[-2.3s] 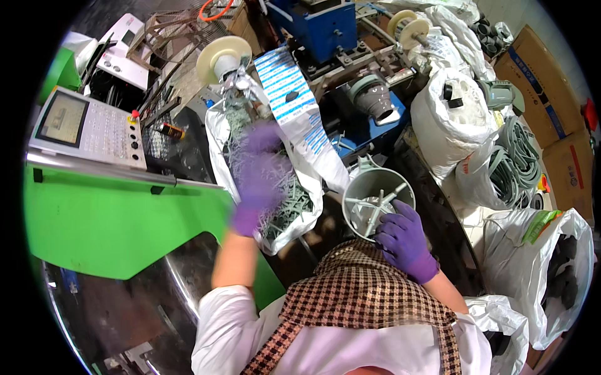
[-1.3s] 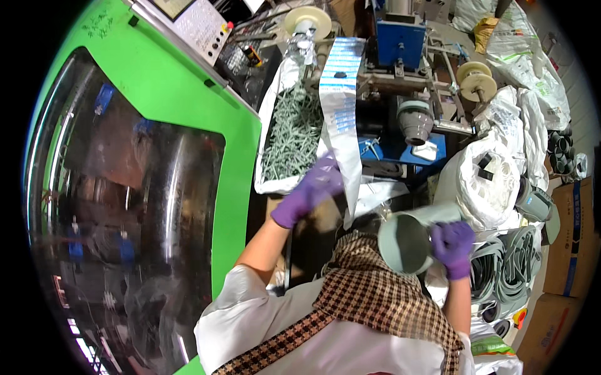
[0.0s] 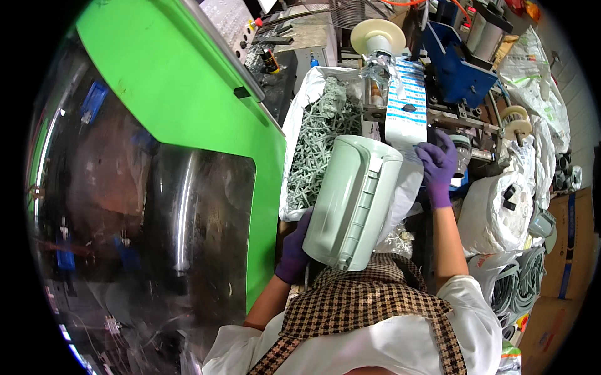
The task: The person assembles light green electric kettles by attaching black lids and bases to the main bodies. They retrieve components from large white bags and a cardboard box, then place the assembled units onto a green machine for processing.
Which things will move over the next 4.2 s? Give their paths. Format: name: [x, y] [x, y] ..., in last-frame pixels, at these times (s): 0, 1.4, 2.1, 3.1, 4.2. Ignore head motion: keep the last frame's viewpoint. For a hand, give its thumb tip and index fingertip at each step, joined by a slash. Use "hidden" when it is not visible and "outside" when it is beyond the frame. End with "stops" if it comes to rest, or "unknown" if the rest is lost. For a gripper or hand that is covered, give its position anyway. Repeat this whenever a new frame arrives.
light green kettle body: [352, 202] [459, 336] [463, 360] [445, 338] [469, 352]
strip of blue and white stickers: [406, 122] [390, 124] stops
left hand: [320, 236]/[309, 207] [467, 310]/[477, 310] outside outside [505, 366]/[520, 361]
right hand: [421, 149]/[426, 142] [448, 356]/[476, 336] [445, 368]/[455, 365] [433, 340]/[444, 337] [455, 363]/[466, 363]

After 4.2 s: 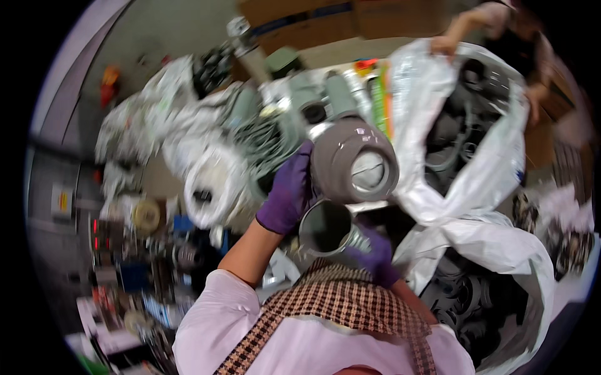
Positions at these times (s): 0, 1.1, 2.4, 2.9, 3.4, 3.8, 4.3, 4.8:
light green kettle body: [331, 234] [168, 319] [184, 325] [226, 337] [220, 314] [192, 266] [203, 262] [196, 263]
gray domed kettle top: [355, 161] [142, 287] [167, 305] [214, 372] [248, 341] [218, 280] [230, 276] [221, 277]
green kettle with gray top: [186, 256] hidden hidden [178, 263] [230, 248] [285, 241] [276, 250] [268, 257]
left hand: [331, 177]/[322, 141] [128, 277]/[126, 274] [153, 287]/[153, 276] [212, 369]/[208, 358] [258, 342]/[253, 349] [231, 282]/[218, 288] [247, 275]/[234, 278] [238, 275]/[226, 278]
right hand: [347, 252]/[358, 221] [172, 254]/[172, 256] [171, 285]/[165, 285] [187, 279]/[183, 270] [250, 239]/[246, 240] [298, 218]/[289, 214] [277, 225]/[268, 217] [264, 229]/[251, 227]

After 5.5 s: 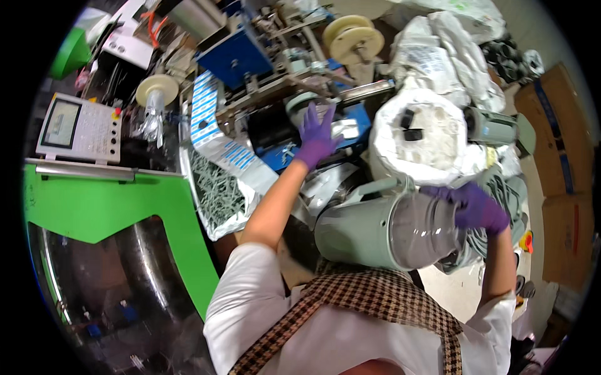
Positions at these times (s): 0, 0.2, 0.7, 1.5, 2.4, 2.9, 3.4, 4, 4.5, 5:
green kettle with gray top: [385, 232] [465, 266] [365, 346] [392, 326] [531, 317] [398, 285] outside outside outside outside
green U-shaped carrying handle: hidden hidden hidden hidden [507, 127] [499, 137] [433, 219] [289, 372] [319, 350] [401, 275]
left hand: [336, 131]/[335, 110] [384, 220]/[401, 185] [371, 144]/[357, 86] [315, 95]/[338, 99] [452, 95]/[473, 133] [416, 195]/[426, 196] [317, 256]/[351, 240] [421, 344]/[444, 326] [429, 339]/[428, 334] [360, 232]/[378, 212]
right hand: [450, 217]/[431, 190] [479, 160]/[461, 136] [397, 144]/[391, 137] [472, 204]/[479, 197] [512, 182]/[508, 169] [482, 213]/[482, 199] [356, 294]/[373, 276] outside outside outside

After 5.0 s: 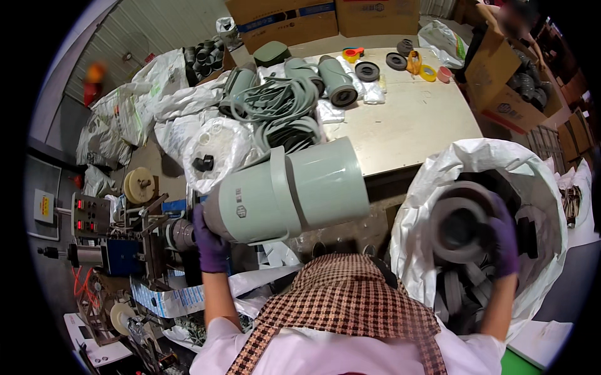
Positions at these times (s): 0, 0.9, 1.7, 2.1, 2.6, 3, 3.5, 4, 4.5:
green kettle with gray top: [286, 194] [229, 199] [264, 54] [318, 40] [318, 40] [318, 40] [318, 40] [318, 40] hidden
green U-shaped carrying handle: [280, 187] [236, 190] hidden hidden hidden hidden hidden hidden hidden
dark round kettle base: [462, 223] [285, 163] hidden hidden hidden hidden hidden hidden hidden
cardboard box of gray tops: [512, 84] [512, 84] [441, 43] [454, 70] [448, 74] [431, 61] [432, 65] [343, 150] [343, 150]
left hand: [217, 216]/[209, 200] [187, 235]/[184, 226] [247, 76]/[245, 73] [260, 134]/[265, 135] [264, 156]/[269, 156] [284, 130]/[289, 130] [243, 192]/[248, 189] outside outside
right hand: [491, 218]/[494, 190] [292, 165]/[290, 153] [418, 77]/[424, 62] [410, 60]/[416, 55] [412, 78]/[415, 75] [405, 128]/[410, 128] [406, 164]/[410, 163] [307, 240]/[315, 233] [268, 291]/[262, 282]

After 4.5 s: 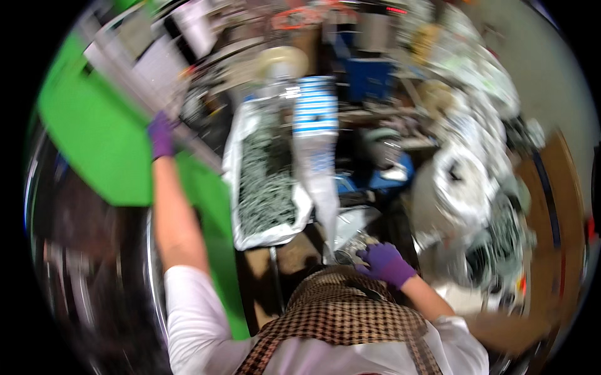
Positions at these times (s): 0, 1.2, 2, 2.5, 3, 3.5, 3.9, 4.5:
green sliding machine door: [117, 155] outside outside [96, 211] [121, 141] stops
light green kettle body: hidden [88, 290] [90, 291] [293, 213] [348, 232] [345, 229] [417, 217] [332, 229]
green cross-shaped plastic sprue: hidden hidden [93, 256] [300, 209] [352, 234] [356, 234] [188, 247] hidden
left hand: [162, 117]/[162, 110] outside outside [144, 144]/[144, 148] [163, 97]/[152, 103] [356, 244]/[354, 236] [266, 179]/[258, 154] [298, 257]/[296, 239]
right hand: [358, 268]/[363, 257] [78, 272]/[80, 266] [105, 275]/[102, 270] [327, 243]/[309, 236] [349, 268]/[344, 255] [361, 251]/[364, 242] [455, 185]/[449, 183] [345, 207]/[342, 185]

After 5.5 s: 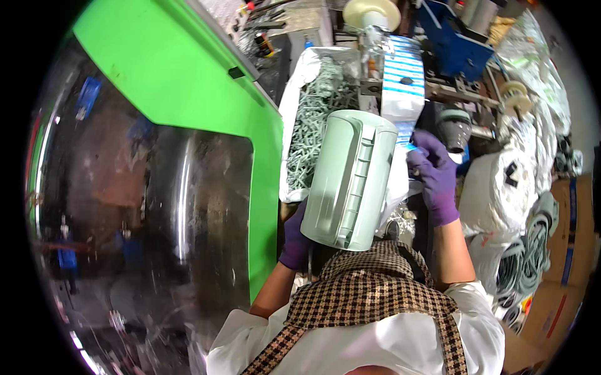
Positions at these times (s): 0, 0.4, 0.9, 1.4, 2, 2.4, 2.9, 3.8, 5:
light green kettle body: [349, 180] [386, 194] [424, 240] [465, 343] [478, 325] [480, 301] [448, 241] [499, 273] [432, 217]
gray domed kettle top: hidden hidden hidden [508, 370] outside [522, 299] [513, 237] [530, 224] [413, 147]
small blue and white sticker: [409, 147] [437, 177] [453, 245] hidden hidden hidden hidden hidden [458, 259]
left hand: [318, 217]/[314, 198] [346, 216]/[345, 192] [390, 230]/[404, 215] [480, 343]/[486, 334] outside/[504, 374] [524, 286]/[527, 284] [494, 233]/[521, 208] [551, 201]/[559, 200] [409, 130]/[411, 136]
right hand: [415, 154]/[419, 135] [442, 181]/[466, 156] [454, 281]/[497, 263] [442, 357]/[467, 350] [460, 338]/[475, 340] [490, 307]/[504, 311] [506, 223]/[506, 207] [553, 234]/[535, 226] [450, 136]/[434, 126]

